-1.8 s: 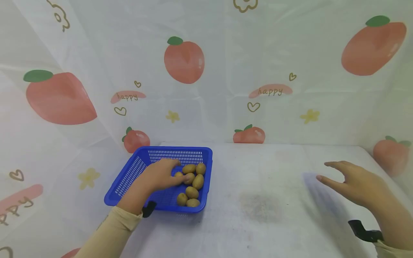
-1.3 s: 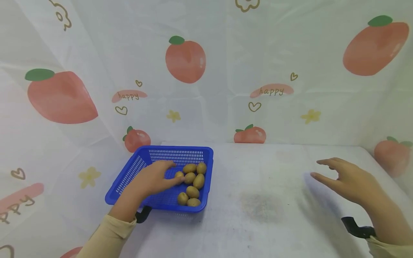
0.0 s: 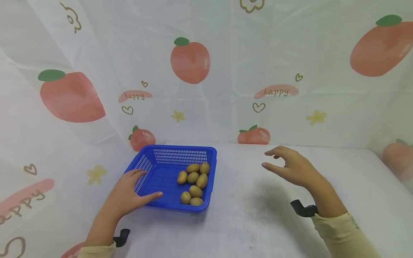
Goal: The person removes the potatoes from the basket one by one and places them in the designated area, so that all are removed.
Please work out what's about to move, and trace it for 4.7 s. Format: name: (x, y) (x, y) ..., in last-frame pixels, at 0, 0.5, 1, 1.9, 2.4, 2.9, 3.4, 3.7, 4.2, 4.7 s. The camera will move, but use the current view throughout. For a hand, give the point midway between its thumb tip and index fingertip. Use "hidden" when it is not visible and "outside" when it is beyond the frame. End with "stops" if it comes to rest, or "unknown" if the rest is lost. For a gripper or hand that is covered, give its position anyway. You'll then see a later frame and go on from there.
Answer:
left hand: (150, 184) (142, 186) stops
right hand: (263, 161) (246, 157) (223, 155) (182, 160) (164, 169) (176, 180) (178, 181) (178, 181) (176, 183) (175, 185)

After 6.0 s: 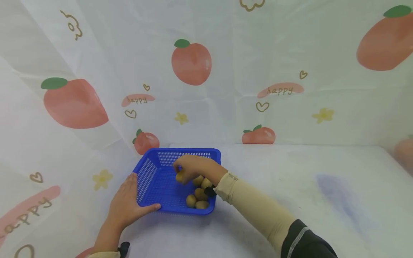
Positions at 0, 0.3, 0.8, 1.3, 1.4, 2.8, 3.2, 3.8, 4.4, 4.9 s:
small yellow potato: (181, 176) (191, 170) (232, 165) (256, 175) (258, 176) (262, 181) stops
right hand: (178, 180) (188, 175) (228, 169) (253, 179) (255, 180) (260, 186) (260, 186) (258, 185) (237, 162) (200, 156)

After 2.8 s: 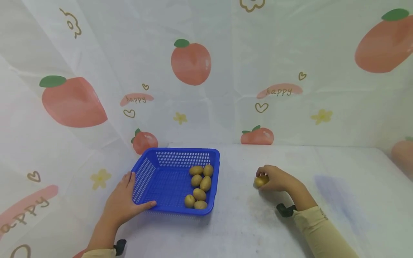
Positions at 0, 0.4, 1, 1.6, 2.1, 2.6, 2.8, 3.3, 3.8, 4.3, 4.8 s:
right hand: (258, 186) (258, 186) (257, 185) (236, 162) (199, 156) (173, 165) (173, 168) (181, 173) (187, 171) stops

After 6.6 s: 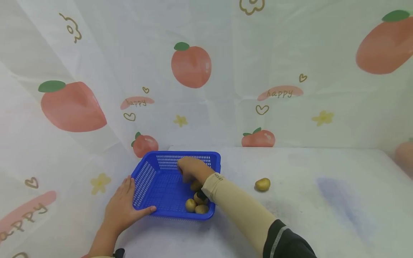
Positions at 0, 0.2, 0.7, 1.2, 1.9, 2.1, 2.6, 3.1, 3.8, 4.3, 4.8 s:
oval yellow-brown potato: hidden hidden (189, 165) (223, 160) (272, 175) (280, 180) (286, 186) (286, 186) (287, 186) (287, 186) (289, 189)
right hand: (183, 179) (180, 177) (184, 170) (217, 166) (267, 178) (275, 184) (280, 191) (281, 192) (281, 191) (280, 190) (268, 179)

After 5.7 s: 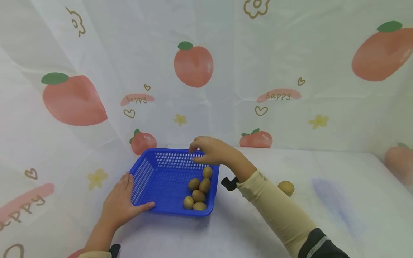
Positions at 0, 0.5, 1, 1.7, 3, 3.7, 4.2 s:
oval brownish potato: (194, 184) (194, 184) (194, 184) hidden (206, 169) (270, 179) (300, 182)
right hand: (189, 159) (166, 173) (180, 185) (191, 185) (201, 175) (267, 185) (296, 186)

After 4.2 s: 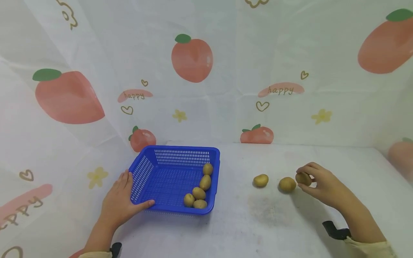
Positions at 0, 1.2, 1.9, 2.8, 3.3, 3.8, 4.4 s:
oval brownish potato: (303, 179) (308, 187) stops
right hand: (298, 183) (303, 187) (304, 186) (302, 182) (266, 167) (223, 160) (171, 166)

